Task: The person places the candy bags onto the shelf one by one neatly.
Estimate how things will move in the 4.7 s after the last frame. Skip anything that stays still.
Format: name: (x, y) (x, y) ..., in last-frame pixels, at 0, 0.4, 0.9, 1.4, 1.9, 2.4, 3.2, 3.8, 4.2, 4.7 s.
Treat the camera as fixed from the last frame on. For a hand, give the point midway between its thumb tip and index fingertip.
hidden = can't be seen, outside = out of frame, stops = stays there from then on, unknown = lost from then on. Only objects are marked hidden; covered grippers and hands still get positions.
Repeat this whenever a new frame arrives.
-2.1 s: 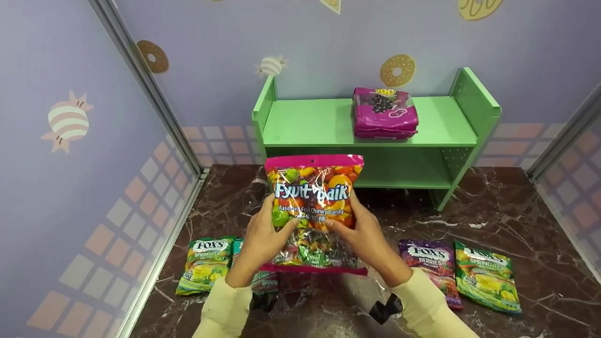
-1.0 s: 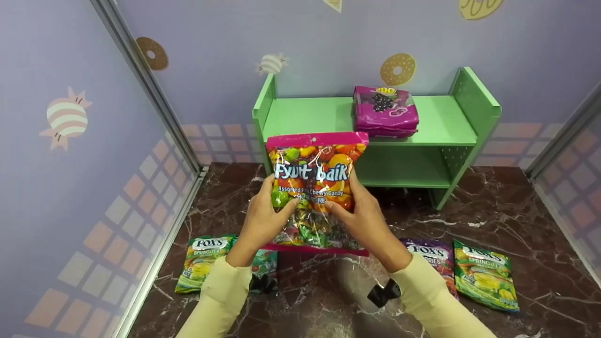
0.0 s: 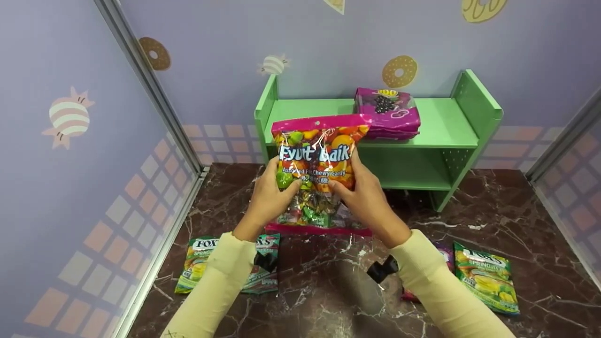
large pink-edged assorted fruit candy bag: (318, 175) (317, 170) (315, 162) (314, 151) (315, 140) (315, 128) (313, 114) (314, 123) (313, 128) (312, 129)
left hand: (291, 163) (289, 159) (288, 149) (286, 138) (286, 125) (284, 110) (285, 97) (287, 101) (299, 113) (318, 151)
right hand: (337, 158) (334, 152) (333, 142) (334, 131) (335, 121) (334, 110) (333, 96) (331, 103) (323, 113) (324, 109)

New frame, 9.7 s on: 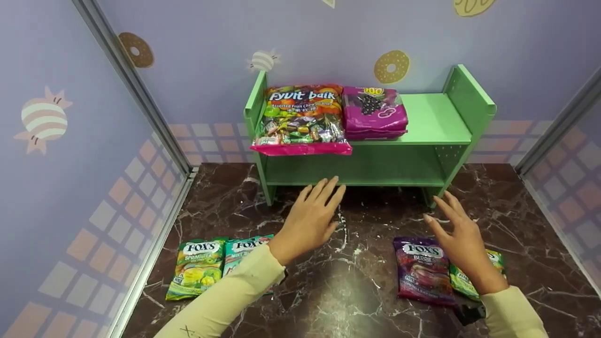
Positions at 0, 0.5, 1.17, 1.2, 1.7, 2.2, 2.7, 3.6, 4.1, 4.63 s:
purple Fox's Berries candy bag: (424, 270) (424, 270) (424, 270) (424, 270) (422, 270) (419, 271) (409, 271) (394, 270) stops
left hand: (338, 201) (344, 210) (350, 229) (351, 230) (355, 241) (356, 250) (357, 256) (363, 262) (365, 266) (370, 266)
right hand: (425, 202) (424, 217) (428, 239) (428, 240) (423, 251) (415, 256) (405, 256) (406, 254) (416, 264) (412, 264)

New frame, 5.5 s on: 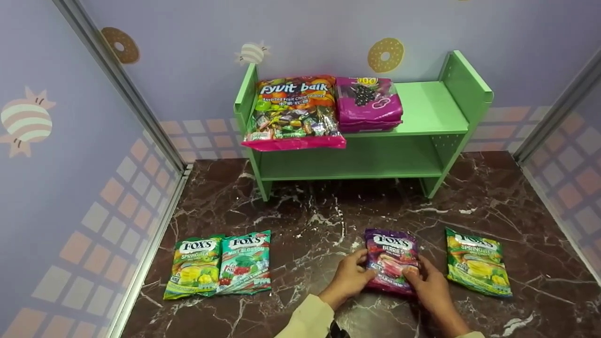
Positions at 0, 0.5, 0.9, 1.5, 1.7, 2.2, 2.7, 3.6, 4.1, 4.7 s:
purple Fox's Berries candy bag: (393, 262) (396, 252) (402, 246) (413, 231) (421, 221) (441, 190) (445, 168) (440, 145) (437, 134) (432, 121)
left hand: (369, 257) (373, 248) (377, 242) (371, 233) (365, 236) (344, 244) (323, 258) (260, 250) (236, 251) (223, 255)
right hand: (407, 257) (411, 248) (417, 243) (433, 231) (442, 222) (463, 190) (467, 167) (462, 141) (461, 127) (453, 111)

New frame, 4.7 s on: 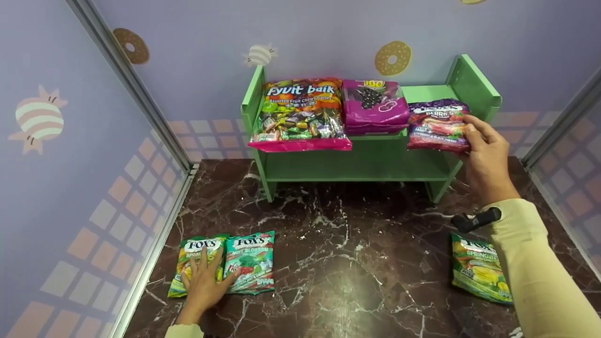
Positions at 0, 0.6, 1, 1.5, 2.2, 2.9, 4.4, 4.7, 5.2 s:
purple Fox's Berries candy bag: (439, 125) (439, 116) (437, 114) stops
green-yellow Fox's Spring Tea candy bag: (198, 266) (198, 266) (198, 266) (203, 266) (210, 266) (220, 267) (249, 266) (260, 266) (271, 264)
teal Fox's Mint Blossom candy bag: (250, 263) (250, 263) (249, 263) (255, 264) (262, 265) (272, 265) (301, 264) (313, 264) (324, 265)
green-yellow Fox's Spring Tea candy bag: (480, 269) (480, 269) (480, 269) (480, 269) (480, 269) (480, 269) (460, 270) (440, 270) (420, 269)
right hand: (460, 115) (444, 121) (442, 119) (445, 115) (455, 125) (458, 193) (448, 249) (430, 250) (411, 250)

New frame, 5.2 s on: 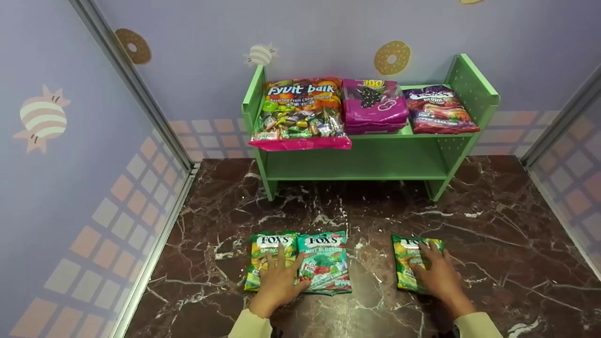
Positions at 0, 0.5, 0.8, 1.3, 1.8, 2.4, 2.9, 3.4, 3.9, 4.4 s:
green-yellow Fox's Spring Tea candy bag: (271, 262) (283, 261) (288, 261) stops
teal Fox's Mint Blossom candy bag: (324, 263) (336, 265) (341, 265) stops
green-yellow Fox's Spring Tea candy bag: (419, 265) (406, 263) (397, 264) (392, 264) (393, 266) (394, 266) (394, 265) (396, 264) (399, 253) (394, 247)
left hand: (305, 262) (316, 262) (321, 263) (324, 263) (341, 264) (377, 284) (380, 287) (378, 282) (374, 256) (373, 252)
right hand: (411, 248) (398, 248) (390, 249) (386, 250) (410, 249) (414, 255) (410, 257) (410, 255) (417, 246) (409, 238)

